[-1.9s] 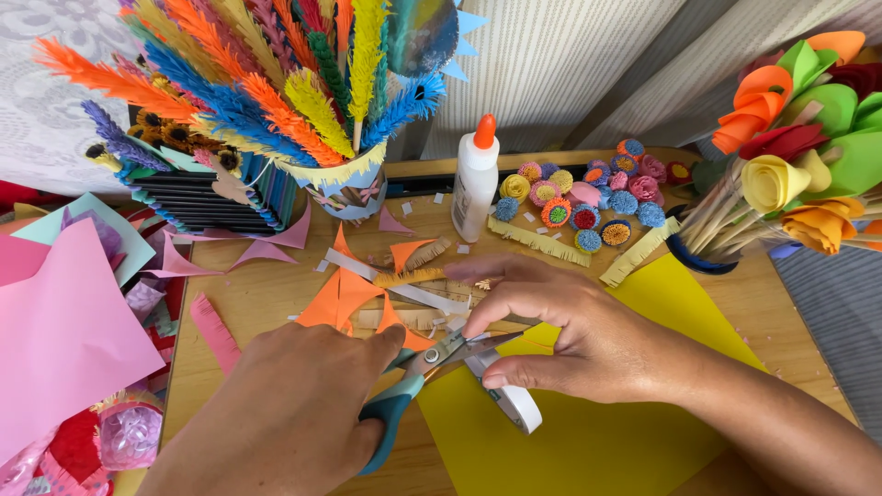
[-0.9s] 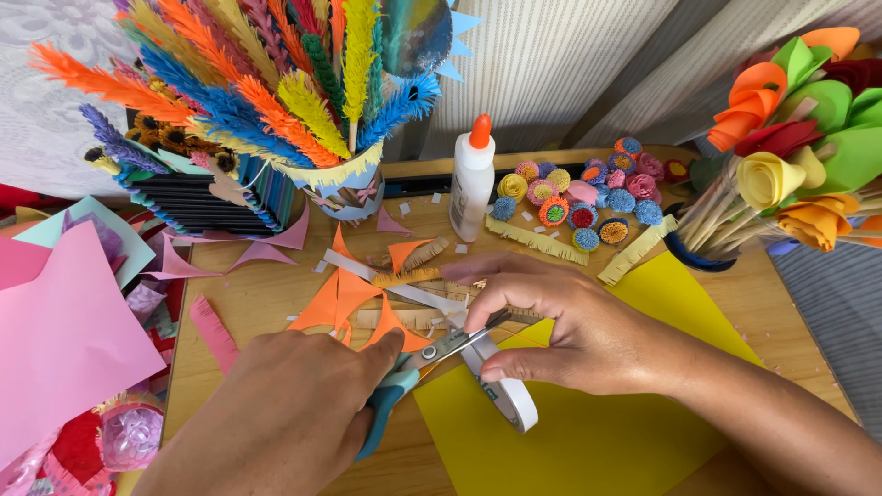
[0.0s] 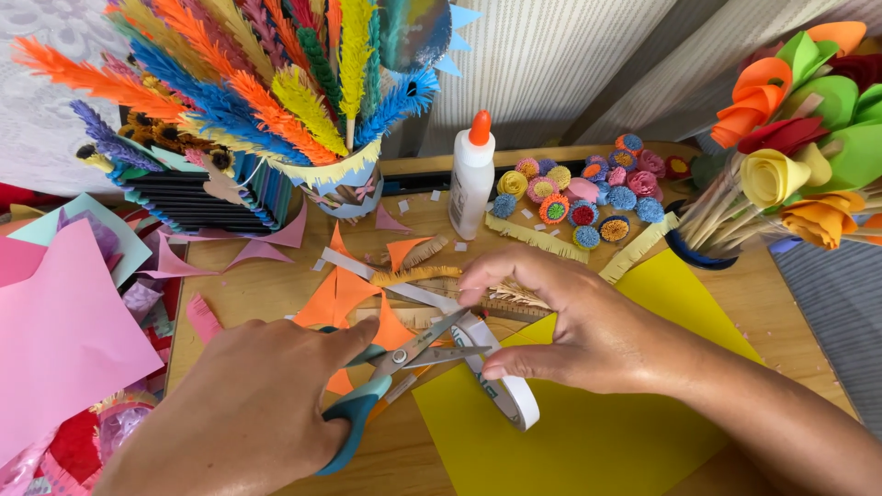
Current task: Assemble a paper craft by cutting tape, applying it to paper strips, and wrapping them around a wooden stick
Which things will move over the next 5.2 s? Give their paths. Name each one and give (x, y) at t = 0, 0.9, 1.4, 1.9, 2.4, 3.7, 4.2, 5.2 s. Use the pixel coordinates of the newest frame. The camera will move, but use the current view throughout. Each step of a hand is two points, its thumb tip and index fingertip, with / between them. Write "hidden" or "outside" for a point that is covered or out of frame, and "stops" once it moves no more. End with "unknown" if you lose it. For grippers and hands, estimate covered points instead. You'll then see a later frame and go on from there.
teal-handled scissors: (391, 364) (417, 363) (421, 360) (422, 355) (422, 354) (468, 435) stops
roll of white tape: (507, 391) (507, 394) (504, 393) (506, 389) (512, 387) (489, 393) stops
cream fringed paper strip: (407, 318) (407, 318) (407, 318) (407, 318) (407, 318) (407, 318) (407, 318) (429, 268)
large orange paper offcut: (340, 298) (340, 298) (340, 298) (340, 298) (340, 298) (340, 298) (340, 298) (423, 319)
left hand: (333, 416)/(366, 336) (373, 412)/(384, 368) (373, 405)/(400, 340) (368, 397)/(399, 340) (373, 404)/(404, 315) (453, 414)/(442, 394) (413, 295)/(421, 283) (421, 296)/(410, 292)
right hand: (482, 370)/(467, 303) (478, 381)/(450, 302) (479, 383)/(450, 299) (480, 370)/(456, 292) (483, 376)/(452, 286) (528, 318)/(468, 237) (506, 307)/(467, 230) (503, 290)/(484, 248)

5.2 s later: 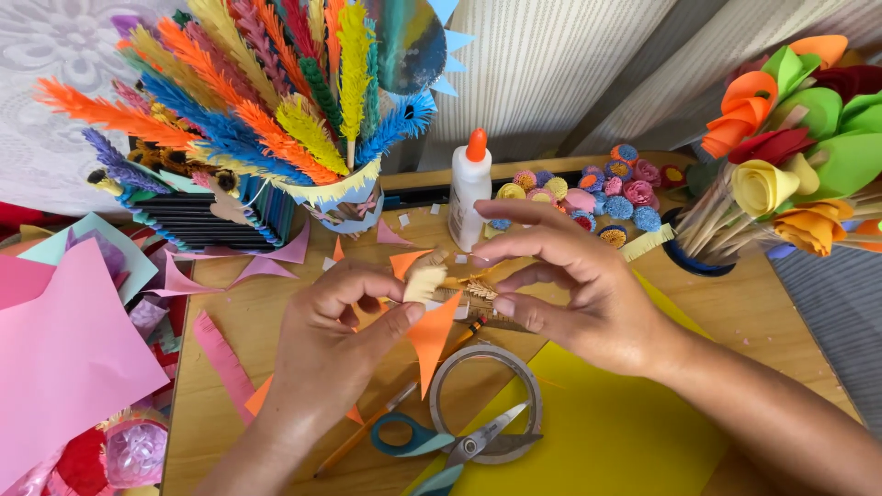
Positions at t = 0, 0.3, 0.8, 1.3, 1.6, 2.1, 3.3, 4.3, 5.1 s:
cream fringed paper strip: (423, 282) (397, 293) (401, 305) (425, 346) (484, 284) (457, 321) (456, 290) (533, 258) (530, 253)
large orange paper offcut: (420, 331) (408, 357) (373, 323) stops
left hand: (419, 308)/(408, 304) (411, 302)/(409, 294) (445, 330)/(447, 313) (471, 359)/(470, 345) (413, 326)/(422, 325) (404, 323)/(417, 295) (424, 328)/(429, 336) (545, 318)/(543, 323) (539, 317)/(539, 323)
right hand: (499, 301)/(478, 261) (490, 319)/(465, 269) (480, 412)/(441, 260) (502, 353)/(437, 275) (549, 272)/(464, 272) (533, 294)/(434, 308) (523, 284)/(440, 280) (610, 257)/(484, 295) (630, 271)/(475, 302)

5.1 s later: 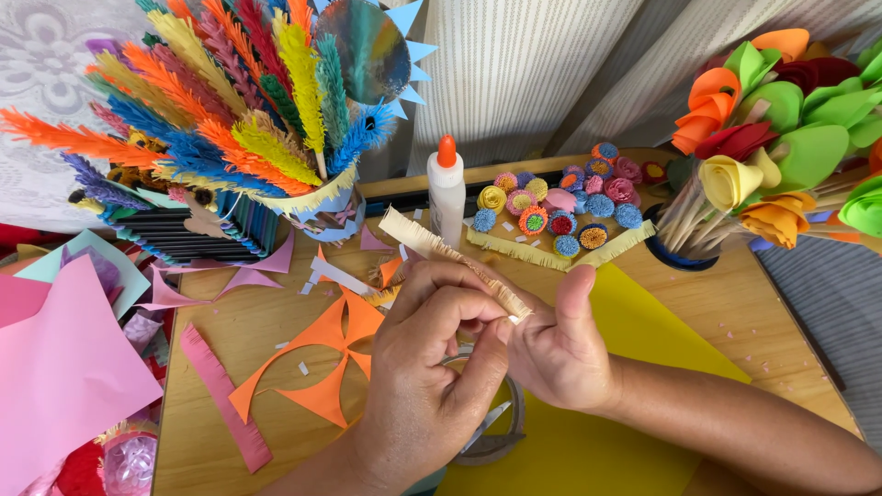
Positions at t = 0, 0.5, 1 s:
right hand: (587, 272)/(439, 308) (578, 290)/(420, 281) (580, 321)/(429, 239)

